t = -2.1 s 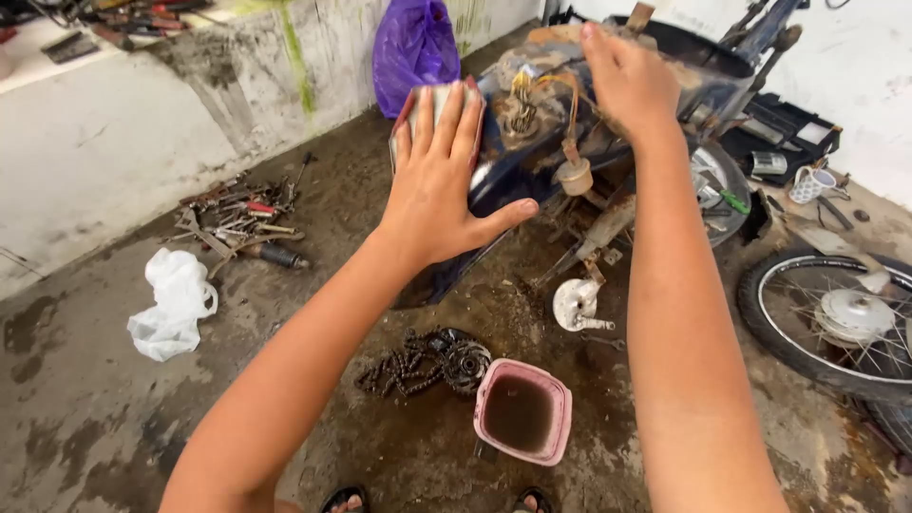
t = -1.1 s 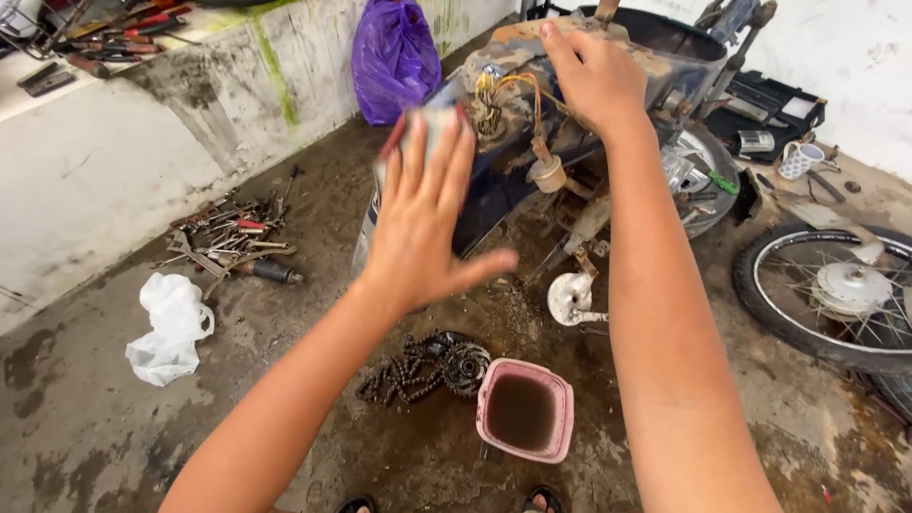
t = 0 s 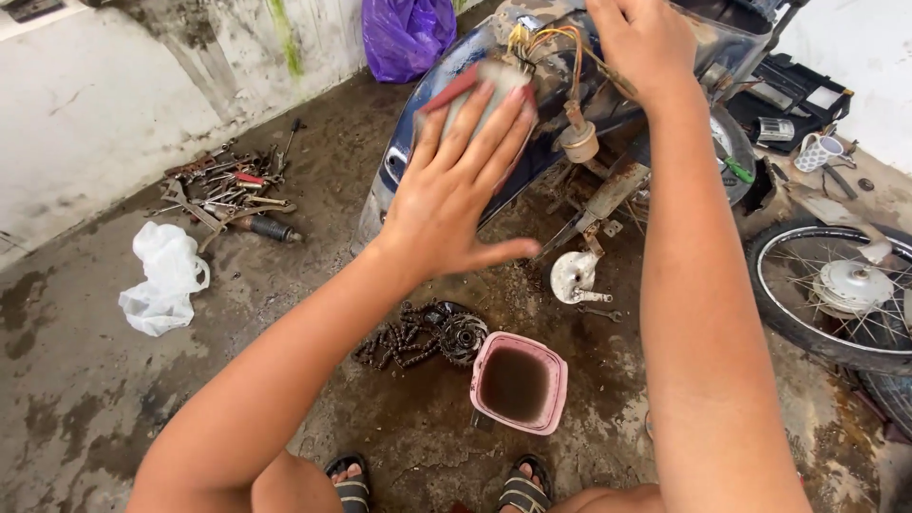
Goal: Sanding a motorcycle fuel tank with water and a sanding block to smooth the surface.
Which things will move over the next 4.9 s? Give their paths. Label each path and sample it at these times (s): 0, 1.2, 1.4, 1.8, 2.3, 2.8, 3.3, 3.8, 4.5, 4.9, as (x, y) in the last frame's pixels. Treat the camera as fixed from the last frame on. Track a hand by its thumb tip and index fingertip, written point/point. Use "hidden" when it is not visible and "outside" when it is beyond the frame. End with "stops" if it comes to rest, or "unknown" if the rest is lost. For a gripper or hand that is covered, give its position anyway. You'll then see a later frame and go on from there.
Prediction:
folded red and grey sandpaper: (477, 105) (446, 142) (458, 121) (447, 127) (433, 105) (443, 84) (448, 119) (450, 112) (452, 118) (442, 99)
left hand: (550, 257)/(528, 114) (504, 266)/(493, 144) (519, 249)/(506, 122) (506, 258)/(496, 130) (507, 226)/(480, 88) (535, 197)/(494, 60) (569, 237)/(494, 87) (571, 230)/(497, 80) (576, 253)/(497, 91) (583, 198)/(477, 61)
right hand: outside/(616, 41) outside/(589, 1) outside outside outside/(603, 38) outside/(603, 34) outside/(610, 41) outside/(606, 43) outside/(589, 15) outside/(584, 13)

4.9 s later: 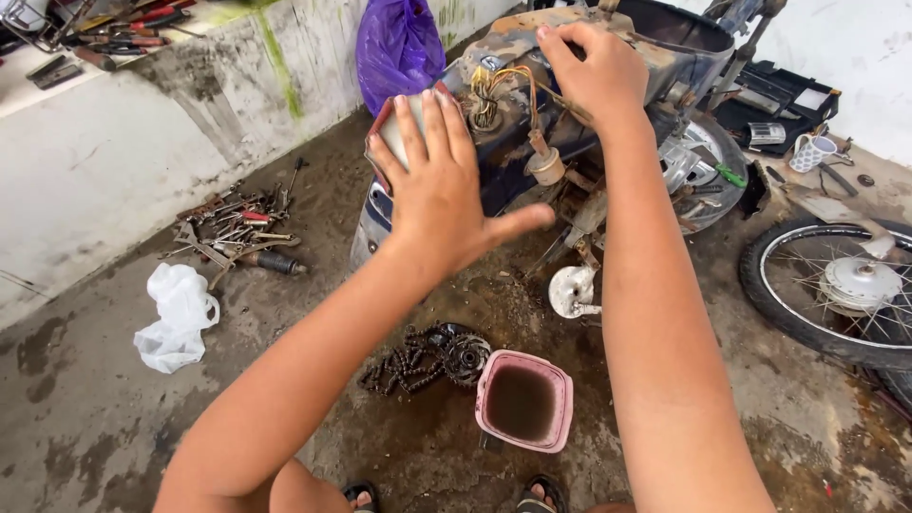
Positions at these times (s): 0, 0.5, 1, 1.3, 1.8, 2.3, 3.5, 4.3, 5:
folded red and grey sandpaper: (415, 134) (413, 135) (442, 159) (417, 142) (397, 154) (405, 132) (401, 179) (410, 107) (417, 92)
left hand: (554, 215)/(444, 98) (539, 236)/(453, 102) (553, 295)/(481, 134) (520, 258)/(457, 117) (492, 280)/(433, 129) (484, 243)/(453, 110) (479, 311)/(434, 168) (519, 216)/(462, 87) (522, 190)/(469, 71)
right hand: (543, 34)/(547, 44) (545, 26)/(546, 39) (547, 31)/(550, 40) (549, 29)/(552, 36) (553, 27)/(554, 39) (557, 25)/(559, 40) (561, 23)/(558, 34) (577, 25)/(567, 27) (560, 308)/(529, 326)

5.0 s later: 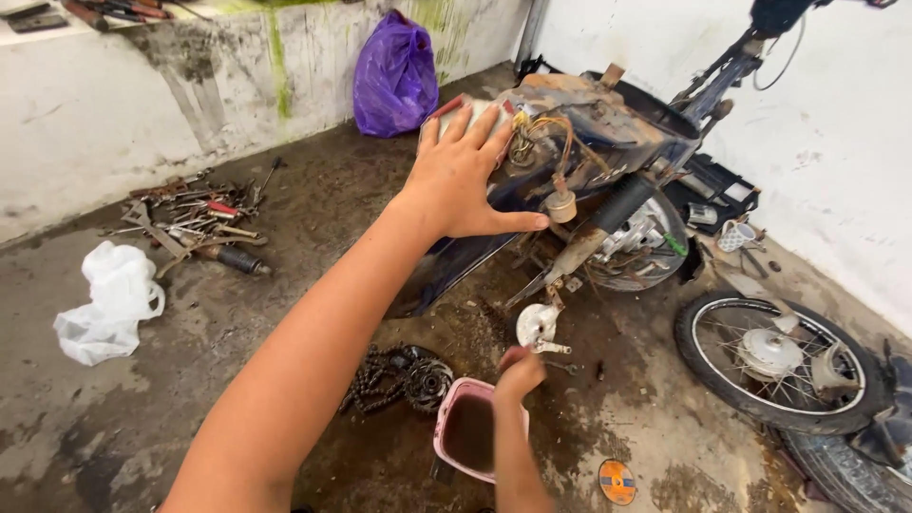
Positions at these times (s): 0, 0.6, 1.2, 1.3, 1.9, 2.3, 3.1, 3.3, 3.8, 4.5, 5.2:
folded red and grey sandpaper: (467, 128) (447, 133) (422, 189) (448, 167) (455, 167) (454, 173) (471, 167) (482, 189) (468, 141) (469, 174) (476, 182)
left hand: (546, 228)/(511, 121) (510, 217)/(488, 123) (488, 293)/(460, 184) (516, 265)/(489, 159) (564, 253)/(493, 146) (563, 278)/(498, 153) (547, 260)/(502, 150) (554, 282)/(514, 170) (548, 240)/(510, 129) (548, 269)/(509, 162) (554, 291)/(516, 170)
right hand: (534, 343)/(503, 357) (458, 417)/(456, 424) (495, 127)/(498, 165) (488, 110)/(496, 139) (554, 59)/(557, 58) (567, 58)/(575, 65) (578, 55)/(571, 78) (577, 58)/(572, 82) (567, 61)/(569, 88) (566, 62)/(565, 88) (576, 57)/(575, 82)

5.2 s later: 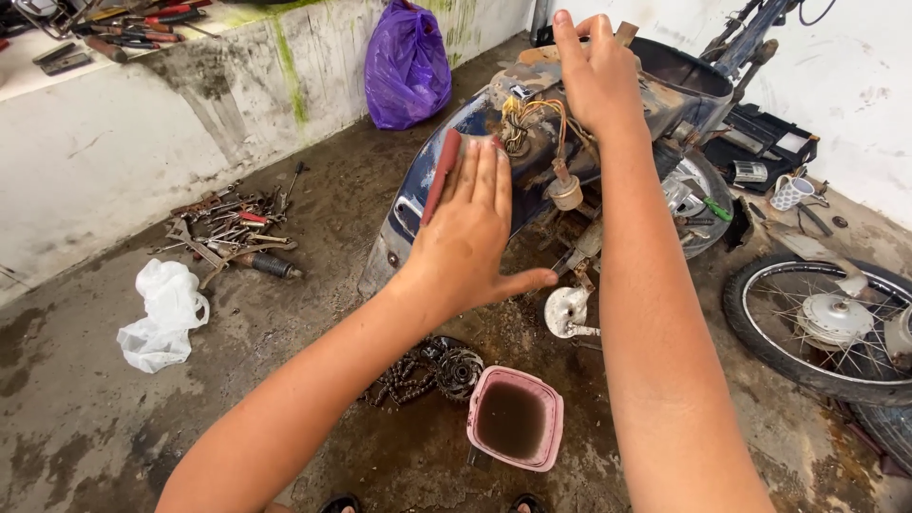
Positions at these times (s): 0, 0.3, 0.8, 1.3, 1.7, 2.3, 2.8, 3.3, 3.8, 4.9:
folded red and grey sandpaper: (463, 171) (438, 148) (450, 154) (491, 214) (440, 134) (442, 129) (441, 155) (446, 155) (437, 157) (439, 170)
left hand: (559, 280)/(505, 153) (532, 231)/(488, 128) (536, 247)/(495, 136) (478, 254)/(544, 216) (528, 200)/(493, 111) (538, 190)/(498, 106) (533, 244)/(496, 135) (522, 245)/(493, 137) (509, 248)/(487, 140) (538, 275)/(490, 145)
right hand: (562, 16)/(568, 44) (559, 21)/(569, 45) (563, 14)/(569, 46) (559, 26)/(575, 43) (564, 21)/(571, 47) (551, 31)/(575, 7) (560, 30)/(582, 12) (566, 28)/(581, 23) (583, 14)/(588, 23) (582, 7)/(589, 25)

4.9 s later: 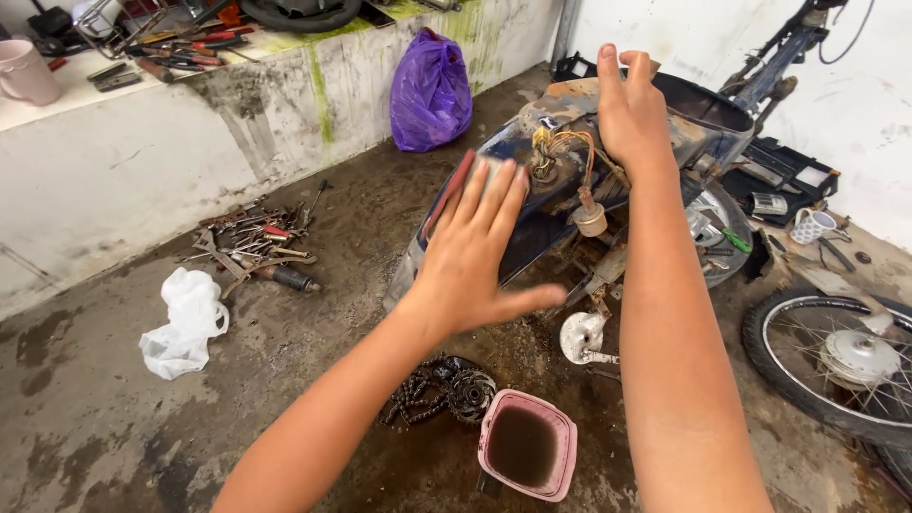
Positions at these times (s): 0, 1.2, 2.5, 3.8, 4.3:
folded red and grey sandpaper: (472, 194) (476, 179) (515, 197) (453, 204) (452, 205)
left hand: (564, 297)/(521, 172) (557, 262)/(524, 162) (567, 281)/(565, 222) (470, 247)/(485, 182) (478, 250)/(483, 194)
right hand: (611, 48)/(615, 64) (606, 57)/(616, 62) (612, 58)/(627, 53) (513, 433)/(500, 439) (554, 203)/(544, 240)

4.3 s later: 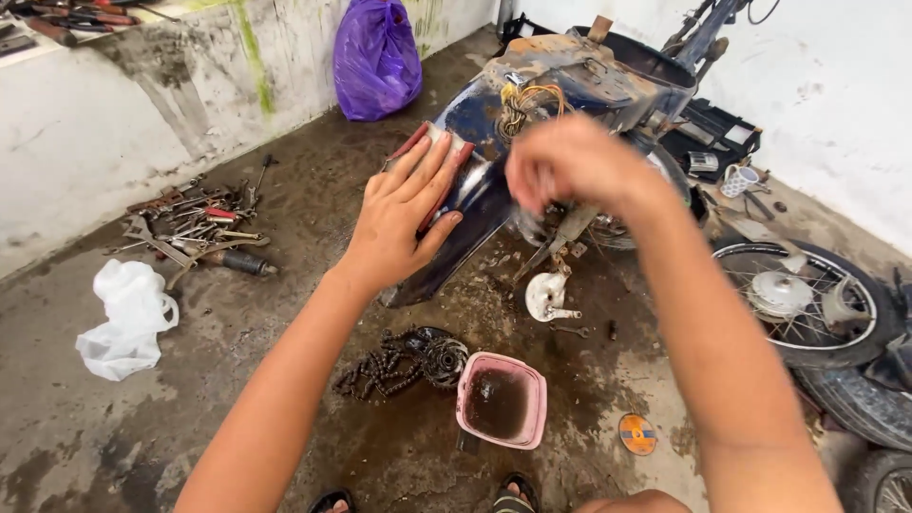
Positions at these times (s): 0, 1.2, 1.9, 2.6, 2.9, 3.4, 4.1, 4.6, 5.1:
folded red and grey sandpaper: (429, 165) (466, 139) (502, 187) (477, 162) (484, 174) (496, 170) (481, 143) (426, 117) (452, 132)
left hand: (457, 210)/(460, 153) (480, 200)/(506, 149) (530, 216)/(542, 173) (499, 189)/(521, 152) (529, 189)/(521, 151) (523, 191)/(539, 152) (505, 174)/(528, 154) (465, 140)/(465, 99) (507, 188)/(503, 128)
right hand: (528, 160)/(521, 197) (558, 1)/(556, 24) (560, 3)/(561, 62) (562, 5)/(557, 43) (562, 5)/(561, 28) (567, 3)/(578, 57) (570, 7)/(556, 43) (567, 8)/(559, 35) (573, 10)/(559, 33)

